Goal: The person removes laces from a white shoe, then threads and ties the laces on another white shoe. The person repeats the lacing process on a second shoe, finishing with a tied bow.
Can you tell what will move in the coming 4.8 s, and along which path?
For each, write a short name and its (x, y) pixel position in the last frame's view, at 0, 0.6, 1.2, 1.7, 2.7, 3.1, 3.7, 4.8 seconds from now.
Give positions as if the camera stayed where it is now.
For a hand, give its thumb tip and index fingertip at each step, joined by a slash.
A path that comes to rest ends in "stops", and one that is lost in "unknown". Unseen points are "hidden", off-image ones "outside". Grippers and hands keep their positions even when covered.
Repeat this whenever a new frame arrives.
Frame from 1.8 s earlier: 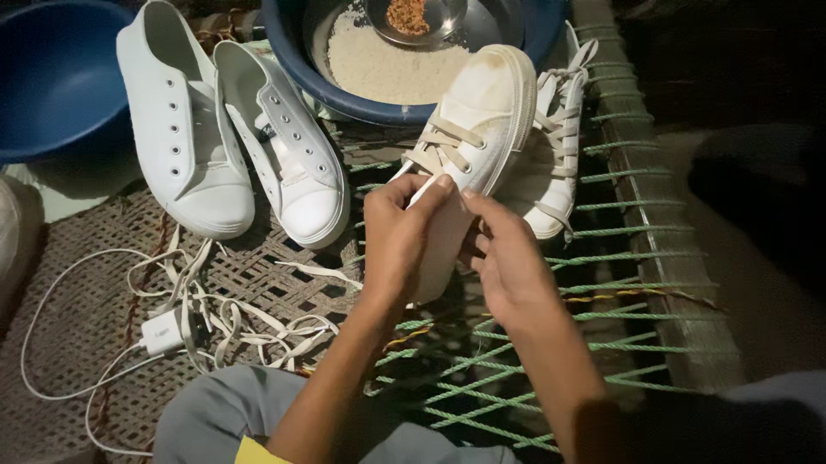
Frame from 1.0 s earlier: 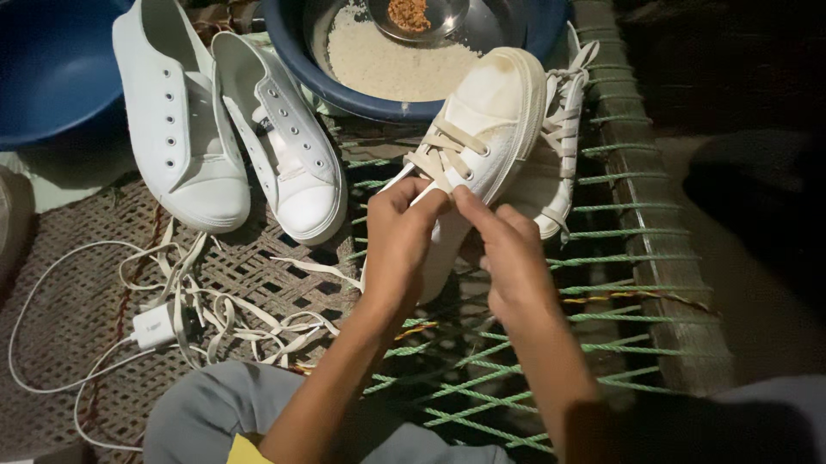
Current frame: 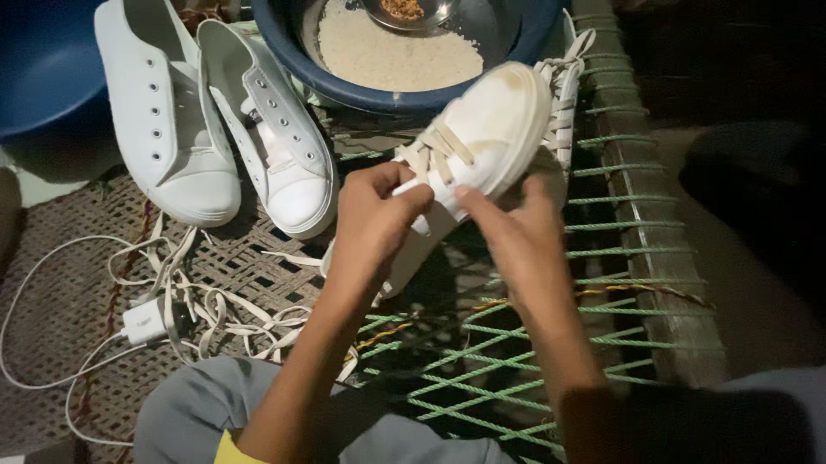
white sneaker with beige laces and stained toe: (441, 183) (438, 234) (438, 231) (437, 231) (438, 231) (439, 231) (431, 197) (421, 223)
left hand: (423, 197)/(423, 201) (444, 235)/(432, 223) (443, 221)/(433, 223) (431, 231)/(434, 221) (448, 222)/(428, 217) (438, 228)/(436, 223) (413, 194)/(418, 198) (425, 197)/(420, 219)
right hand: (467, 194)/(501, 175) (455, 232)/(447, 201) (453, 218)/(460, 167) (449, 219)/(464, 161) (449, 216)/(457, 176) (448, 216)/(454, 181) (422, 214)/(436, 193) (437, 214)/(441, 211)

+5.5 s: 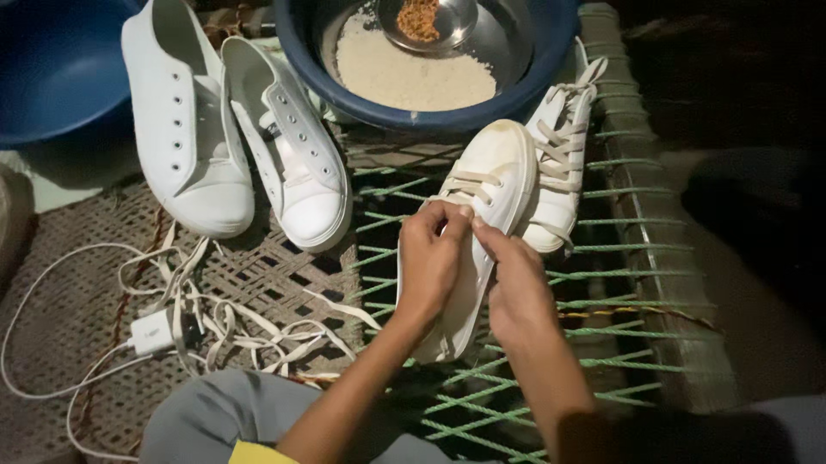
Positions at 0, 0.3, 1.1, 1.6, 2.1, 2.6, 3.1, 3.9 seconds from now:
right hand: (484, 222)/(476, 217) (494, 224)/(481, 219) (491, 222)/(478, 220) (485, 225)/(473, 226) (487, 223)/(476, 223) (497, 229)/(485, 223) (485, 226)/(479, 218) (502, 219)/(490, 219)

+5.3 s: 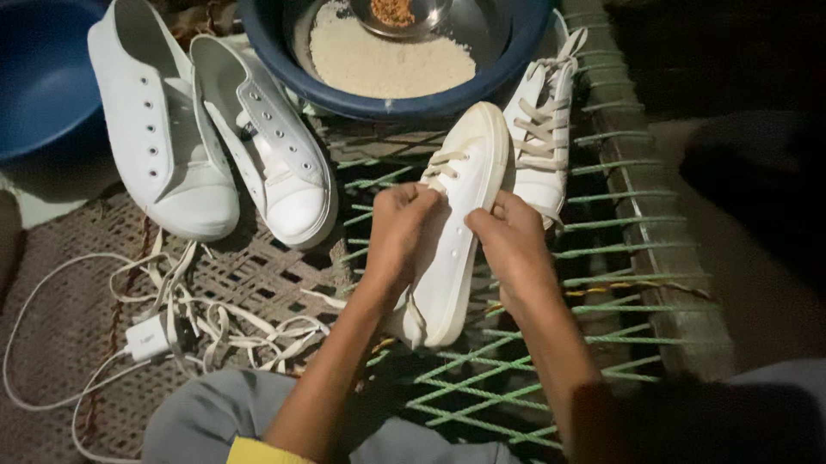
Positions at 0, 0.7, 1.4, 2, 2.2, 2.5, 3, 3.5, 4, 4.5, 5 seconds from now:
white sneaker with beige laces and stained toe: (452, 224) (454, 221) (448, 221) (481, 195) (478, 196) (480, 194) (478, 196) (471, 197) (468, 198) (469, 201) (471, 205)
left hand: (438, 194)/(446, 205) (434, 193)/(440, 202) (439, 201)/(446, 199) (469, 207)/(474, 197) (471, 210)/(477, 194) (473, 211)/(478, 193) (471, 211)/(468, 193) (470, 211)/(462, 194) (464, 210)/(470, 207) (458, 208)/(461, 206) (458, 207)/(462, 209)
right hand: (471, 217)/(463, 198) (465, 221)/(468, 193) (466, 223)/(464, 200) (487, 201)/(509, 200) (485, 202)/(496, 201) (488, 204)/(497, 205) (487, 207)/(497, 210) (488, 204)/(494, 205) (485, 207)/(491, 207) (486, 212)/(487, 208) (485, 209)/(484, 208)

